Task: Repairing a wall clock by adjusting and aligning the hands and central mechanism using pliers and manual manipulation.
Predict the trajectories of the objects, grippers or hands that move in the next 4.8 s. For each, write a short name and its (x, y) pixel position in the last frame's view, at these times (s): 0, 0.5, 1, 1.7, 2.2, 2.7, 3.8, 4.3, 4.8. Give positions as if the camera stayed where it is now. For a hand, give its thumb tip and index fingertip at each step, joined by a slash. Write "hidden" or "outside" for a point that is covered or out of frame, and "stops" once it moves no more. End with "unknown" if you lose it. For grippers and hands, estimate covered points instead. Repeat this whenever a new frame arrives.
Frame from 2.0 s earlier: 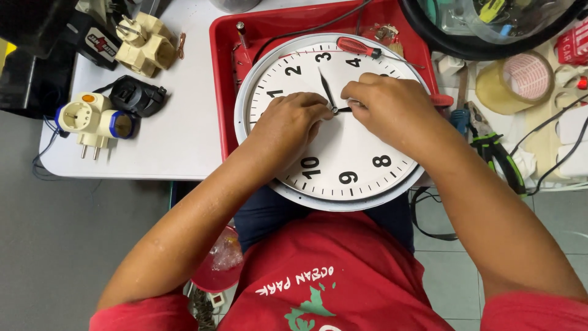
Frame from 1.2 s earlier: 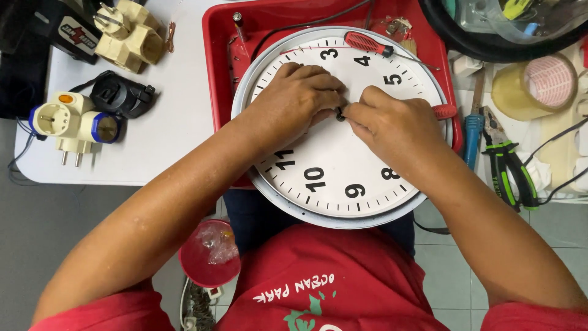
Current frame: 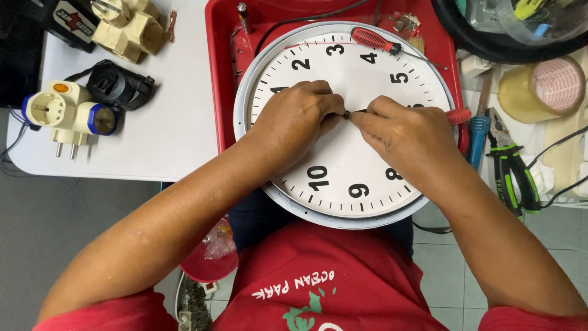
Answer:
long black minute hand: (338, 114) (332, 115) (326, 117) (328, 115) (333, 114) (334, 115) (312, 118) (311, 113) (313, 113)
left hand: (336, 116)/(336, 115) (332, 120)/(334, 117) (321, 119)/(331, 103) (305, 117)/(310, 116) (304, 116)/(315, 110) (304, 110)/(320, 107) (280, 139)/(286, 120) (279, 136)/(288, 103) (263, 120)/(260, 85)
right hand: (364, 121)/(353, 115) (380, 115)/(370, 129) (368, 120)/(362, 115) (364, 126)/(351, 115) (370, 135)/(350, 118) (370, 134)/(349, 117) (368, 123)/(352, 115) (371, 121)/(355, 112) (376, 112)/(363, 104)

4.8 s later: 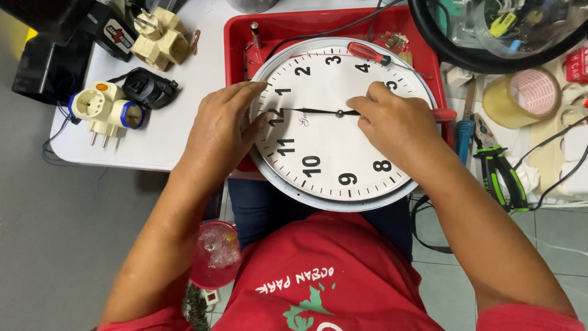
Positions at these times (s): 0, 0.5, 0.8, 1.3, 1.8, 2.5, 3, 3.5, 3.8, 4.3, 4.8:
long black minute hand: (311, 110) (311, 110) (311, 111) (330, 112) (329, 113) (319, 112) (316, 109) (325, 100) (332, 92) (333, 86) (331, 87)
larger red-handled screwdriver: (445, 115) (435, 109) (432, 111) (436, 111) (437, 112) (435, 114) (502, 111) (531, 117) (534, 119) (465, 123) (441, 121)
left hand: (267, 115)/(265, 84) (264, 119)/(263, 100) (279, 124)/(280, 104) (308, 116)/(315, 113) (304, 115)/(311, 116) (302, 117)/(305, 109) (293, 114)/(299, 106) (299, 98)/(310, 90) (308, 95)/(322, 89) (313, 114)/(335, 107) (313, 124)/(333, 120)
right hand: (366, 110)/(354, 104) (361, 110)/(347, 107) (351, 115)/(345, 110) (350, 121)/(345, 114) (355, 121)/(345, 112) (355, 117)/(344, 107) (424, 94)/(401, 73) (458, 90)/(431, 68) (459, 91)/(433, 70) (383, 121)/(363, 112) (363, 125)/(350, 116)

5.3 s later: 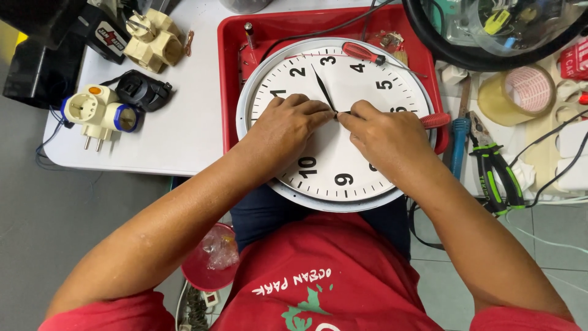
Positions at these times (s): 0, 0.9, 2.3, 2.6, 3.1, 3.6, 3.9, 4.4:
long black minute hand: (322, 87) (322, 86) (321, 92) (323, 92) (320, 89) (329, 86) (338, 86) (358, 97)
larger red-handled screwdriver: (435, 120) (434, 119) (426, 118) (426, 118) (440, 121) (407, 66) (409, 68) (412, 70)
left hand: (311, 123)/(329, 121) (306, 117)/(323, 110) (306, 107)/(324, 101) (304, 103)/(325, 94) (297, 105)/(309, 98) (298, 95)/(322, 87) (300, 95)/(331, 85) (321, 98)/(350, 93)
right hand: (357, 126)/(345, 119) (359, 124)/(344, 118) (351, 128)/(338, 118) (351, 128)/(338, 117) (366, 111)/(352, 104) (441, 96)/(416, 76) (443, 100)/(419, 80) (439, 104)/(418, 84)

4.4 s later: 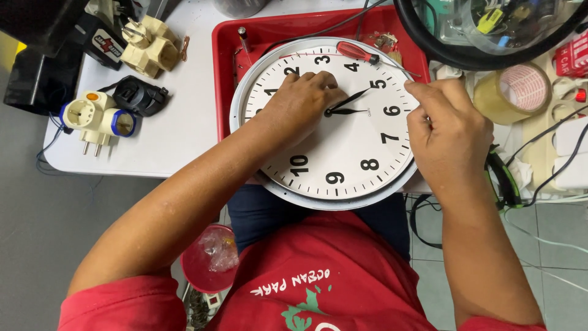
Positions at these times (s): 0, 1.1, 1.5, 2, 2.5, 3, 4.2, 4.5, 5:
larger red-handled screwdriver: (402, 71) (429, 122) (428, 121) (425, 119) (472, 114) (477, 111) (466, 107) (470, 110) (473, 115)
left hand: (315, 100)/(344, 94) (311, 118)/(323, 111) (312, 117)/(325, 112) (312, 118)/(324, 114) (283, 100)/(291, 85) (243, 122)/(243, 105) (224, 128)/(232, 109) stops
right hand: (431, 104)/(409, 85) (353, 124)/(336, 116) (353, 125)/(335, 115) (351, 126)/(336, 118) (387, 93)/(378, 78) (400, 101)/(383, 82) (390, 104)/(379, 94) (393, 108)/(384, 100) (395, 112)/(387, 106)

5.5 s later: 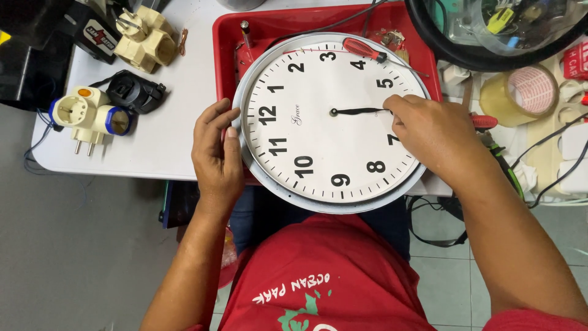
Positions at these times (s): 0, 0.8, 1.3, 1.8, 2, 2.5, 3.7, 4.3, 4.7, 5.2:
long black minute hand: (362, 110) (358, 99) (355, 93) stops
larger red-handled screwdriver: (484, 121) (469, 95) (473, 103) (475, 118) (475, 117) (465, 112) (480, 116) (461, 106) (455, 108) (455, 107)
left hand: (228, 129)/(238, 110) (239, 129)/(238, 108) (313, 135)/(321, 118) (317, 133)/(330, 114) (317, 133)/(330, 114) (316, 134)/(329, 114) (319, 135)/(331, 113) (320, 134)/(330, 113) (337, 138)/(353, 118) (345, 136)/(357, 116)
right hand: (403, 114)/(398, 115) (385, 88)/(384, 87) (386, 102)/(382, 96) (388, 124)/(377, 116) (387, 125)/(375, 116) (380, 125)/(364, 112) (398, 112)/(382, 100) (380, 111)/(375, 109) (377, 111)/(380, 116) (377, 112)/(381, 118)

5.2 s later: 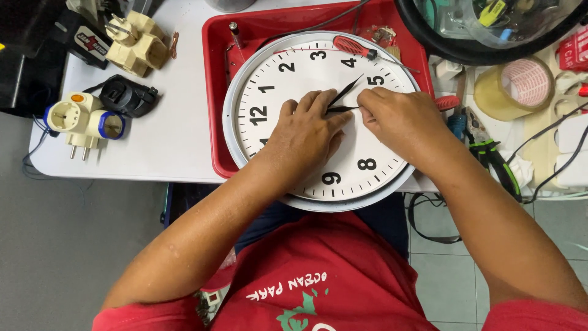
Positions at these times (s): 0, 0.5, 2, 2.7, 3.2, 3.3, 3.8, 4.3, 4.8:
larger red-handled screwdriver: (447, 102) (449, 104) (461, 107) (444, 103) (443, 90) (441, 91) (436, 98) (436, 100) (455, 113)
left hand: (337, 134)/(348, 115) (324, 125)/(329, 111) (316, 130)/(319, 102) (322, 131)/(330, 111) (325, 128)/(333, 112) (324, 129)/(333, 112) (325, 128)/(333, 114) (326, 128)/(334, 114) (320, 128)/(324, 101)
right hand: (368, 110)/(373, 116) (367, 107)/(372, 112) (380, 109)/(380, 111) (368, 110)/(369, 108) (359, 111)/(355, 108) (356, 108)/(355, 105) (351, 112)/(352, 111) (353, 114)/(351, 110) (372, 114)/(370, 107)

